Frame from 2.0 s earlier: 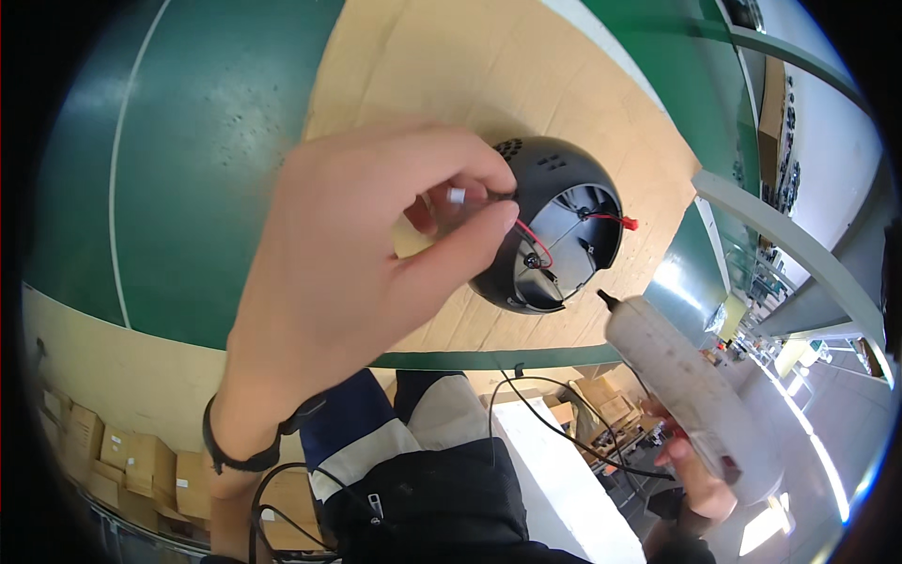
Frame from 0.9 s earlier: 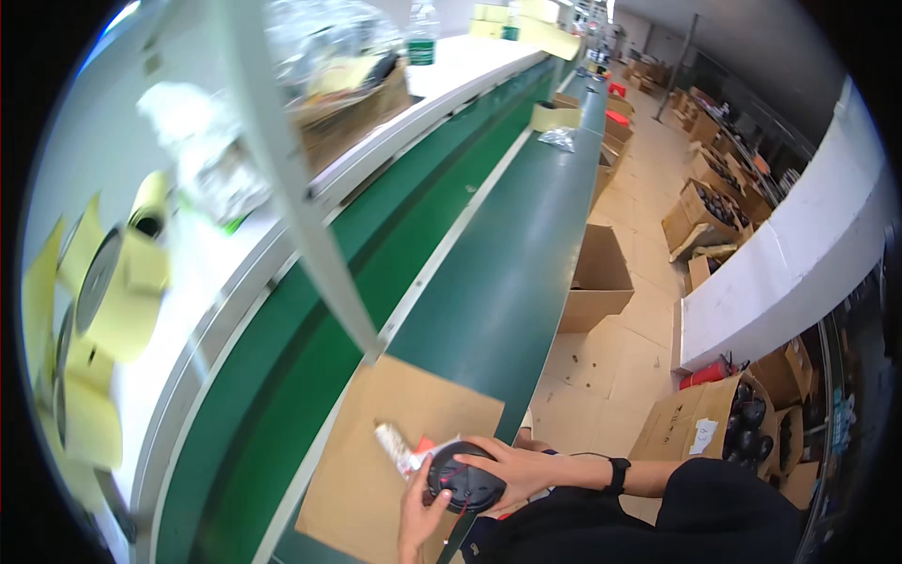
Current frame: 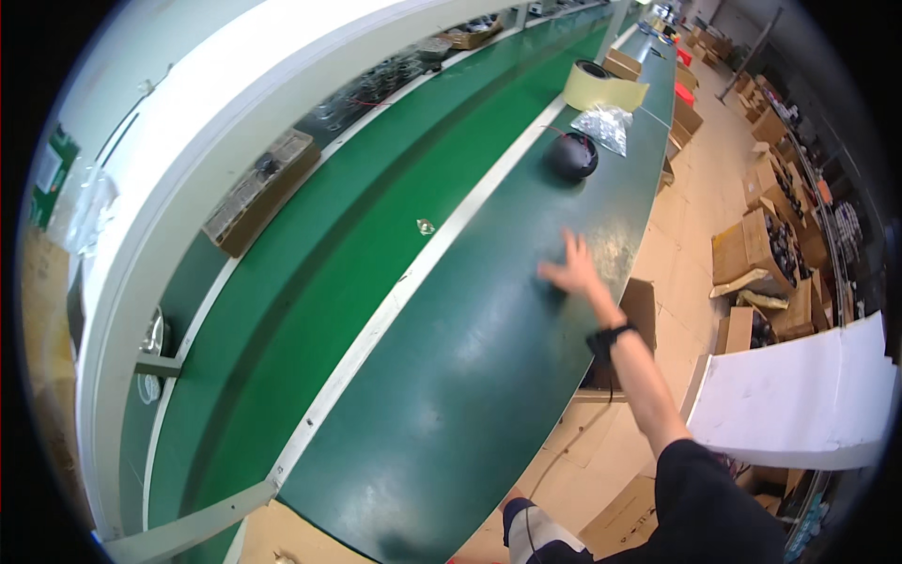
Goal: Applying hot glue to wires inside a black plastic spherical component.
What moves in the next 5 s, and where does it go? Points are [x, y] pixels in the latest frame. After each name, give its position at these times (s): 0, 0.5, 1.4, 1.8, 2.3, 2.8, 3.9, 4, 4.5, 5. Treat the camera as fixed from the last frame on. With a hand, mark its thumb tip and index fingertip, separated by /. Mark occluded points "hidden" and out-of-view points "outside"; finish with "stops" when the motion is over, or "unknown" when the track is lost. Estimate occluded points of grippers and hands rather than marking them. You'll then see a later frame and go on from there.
right hand: [539, 270]/[566, 227] [542, 421]/[540, 355] [512, 440]/[520, 394] [497, 450]/[508, 405] [500, 447]/[508, 409] [496, 441]/[509, 396] [503, 431]/[508, 387] [503, 424]/[508, 380] [513, 391]/[520, 351] [522, 384]/[504, 362]

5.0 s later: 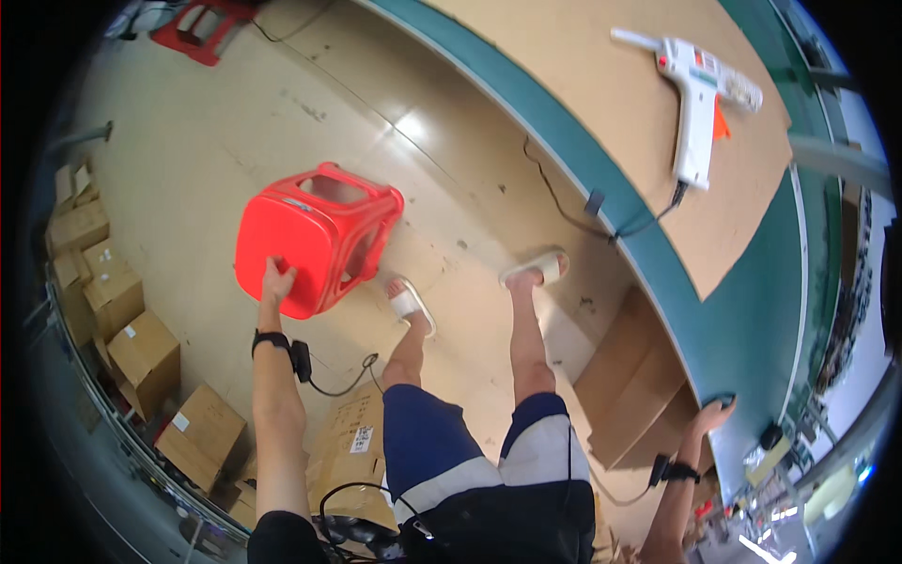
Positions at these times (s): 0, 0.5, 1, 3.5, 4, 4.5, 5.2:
white hot glue gun: [702, 87] [702, 87] [702, 87] [702, 87] [702, 87] [702, 87] [726, 135]
red plastic stool: [313, 243] [423, 235] [502, 289] hidden hidden hidden hidden
left hand: [296, 266]/[280, 257] [439, 266]/[418, 241] [381, 326]/[365, 304] unknown
right hand: [718, 406]/[736, 396] [719, 409]/[736, 400] [704, 417]/[726, 402] [845, 458]/[856, 434] [763, 213]/[757, 196] [693, 269]/[691, 257] [689, 197]/[737, 172]

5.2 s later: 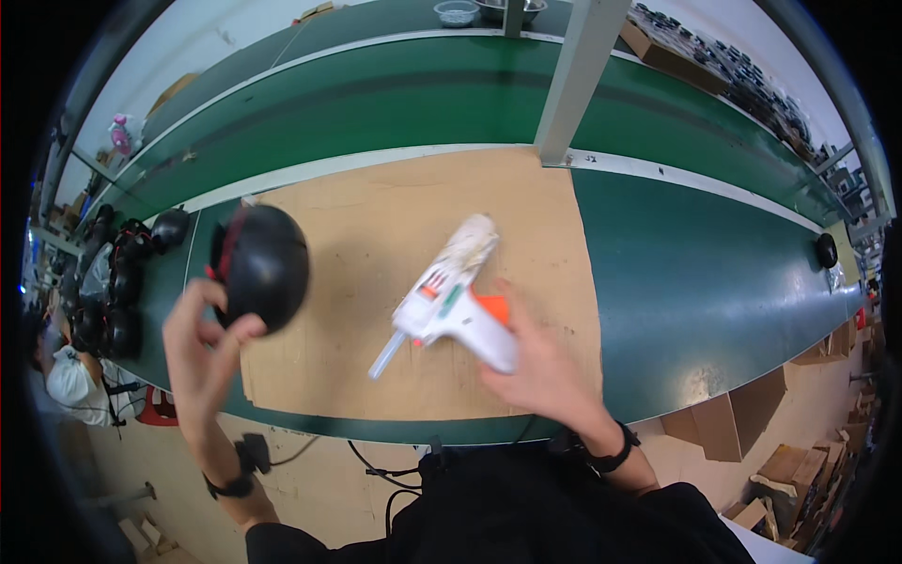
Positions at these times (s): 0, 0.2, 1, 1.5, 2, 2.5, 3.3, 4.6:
white hot glue gun: [448, 289] [632, 257] [676, 356] [646, 387] [616, 384] [650, 397] [646, 399] [637, 398]
black plastic sphere with wires: [261, 268] [401, 341] [535, 333] [488, 336] [500, 355] [505, 358] [502, 354] [458, 331]
left hand: [259, 321]/[221, 311] [392, 417]/[374, 393] [493, 338]/[502, 329] [543, 278]/[543, 280] [561, 284]/[558, 288] [563, 284]/[561, 288] [553, 286]/[557, 288] [467, 327]/[486, 334]
right hand: [482, 357]/[493, 286] [613, 357]/[597, 290] [657, 408]/[655, 378] [679, 443]/[672, 422] [647, 454]/[656, 420] [669, 462]/[683, 439] [665, 455]/[689, 445] [662, 461]/[661, 438]

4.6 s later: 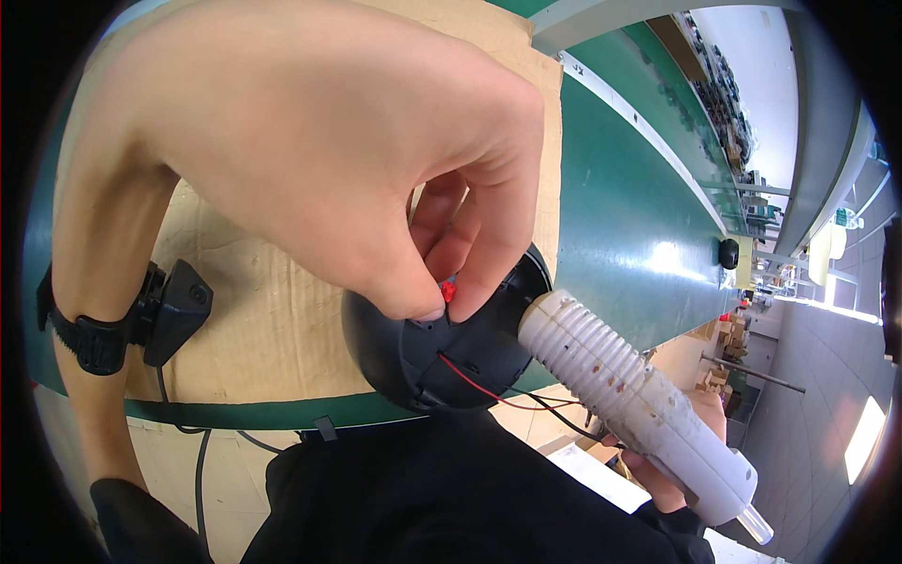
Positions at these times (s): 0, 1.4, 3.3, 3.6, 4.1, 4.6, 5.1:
white hot glue gun: [641, 406] [635, 392] [598, 419] [618, 420] [611, 421] stops
black plastic sphere with wires: [445, 319] [454, 310] [435, 336] [432, 345] [431, 330] [425, 333] [424, 332]
left hand: [443, 293]/[482, 313] [411, 267]/[434, 267] [332, 323]/[367, 283] [303, 322]/[335, 279] [306, 292]/[337, 256] [303, 290]/[336, 250] [299, 286]/[336, 248]
right hand: [620, 453]/[619, 427] [609, 443]/[610, 416] [593, 475]/[581, 431] [606, 474]/[593, 432] [587, 466]/[592, 435] stops

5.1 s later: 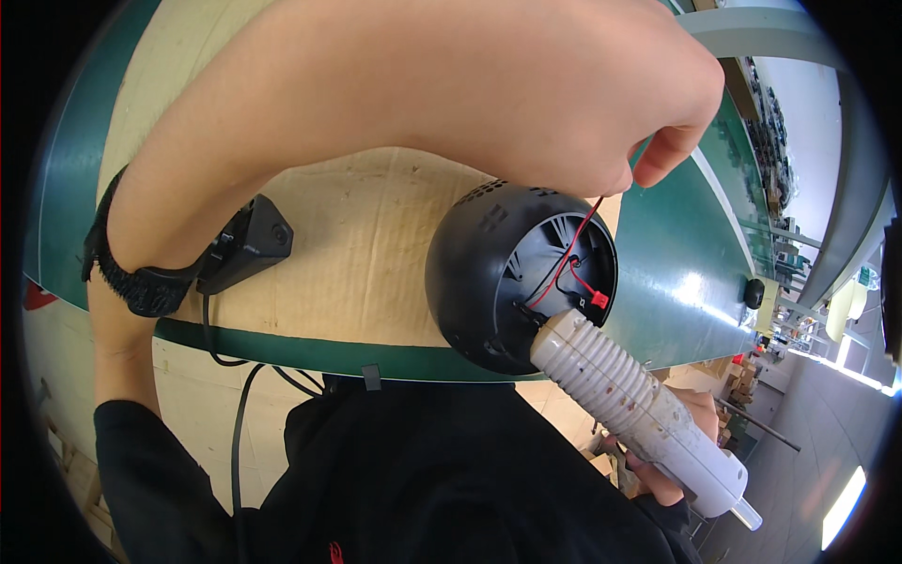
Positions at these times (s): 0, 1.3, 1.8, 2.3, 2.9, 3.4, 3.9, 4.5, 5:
white hot glue gun: [641, 413] [637, 413] [640, 415] [641, 417] [651, 411] [649, 405] [662, 407] [697, 414] [620, 244]
left hand: [407, 214]/[452, 186] [430, 220]/[486, 193] [420, 222]/[479, 197] [419, 225]/[484, 197] [411, 232]/[477, 206] [403, 232]/[468, 203] [394, 223]/[466, 196] [424, 202]/[545, 161] [360, 175]/[481, 94]
right hand: [616, 448]/[628, 425] [626, 472]/[625, 416] [622, 439]/[635, 428] [623, 458]/[631, 428] [620, 457]/[632, 428] [636, 464]/[631, 430] [641, 443]/[654, 421] [670, 469]/[692, 412] [606, 275]/[633, 260]

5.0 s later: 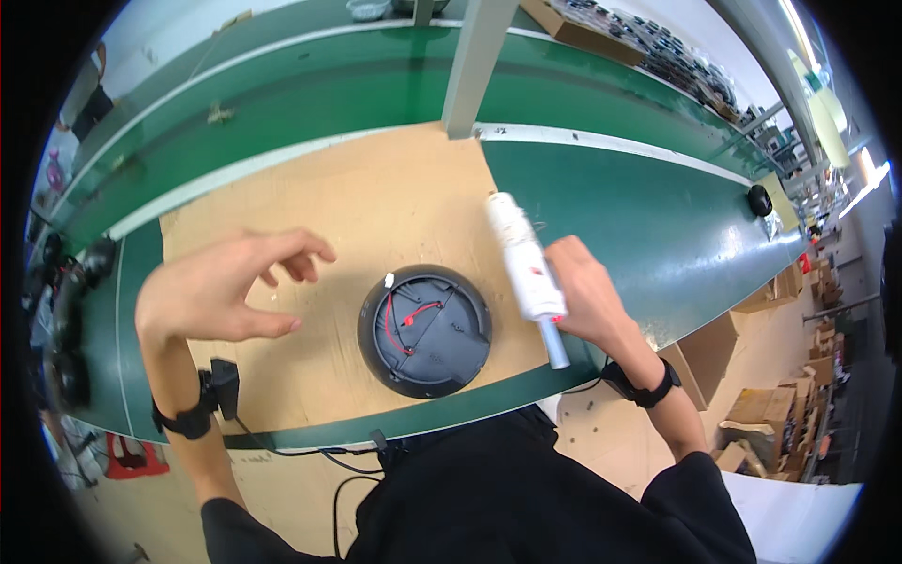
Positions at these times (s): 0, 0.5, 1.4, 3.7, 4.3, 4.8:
white hot glue gun: [527, 268] [490, 274] [498, 280] stops
black plastic sphere with wires: [424, 331] [424, 331] [472, 357] hidden hidden hidden
left hand: [290, 321]/[322, 259] [261, 242]/[272, 224] [239, 226]/[247, 206] [239, 264]/[218, 234] [147, 155]/[138, 165] unknown
right hand: [539, 296]/[549, 271] [526, 320]/[515, 263] [472, 415]/[499, 283] [667, 288]/[683, 274] [649, 290]/[665, 270] [655, 282]/[669, 269]

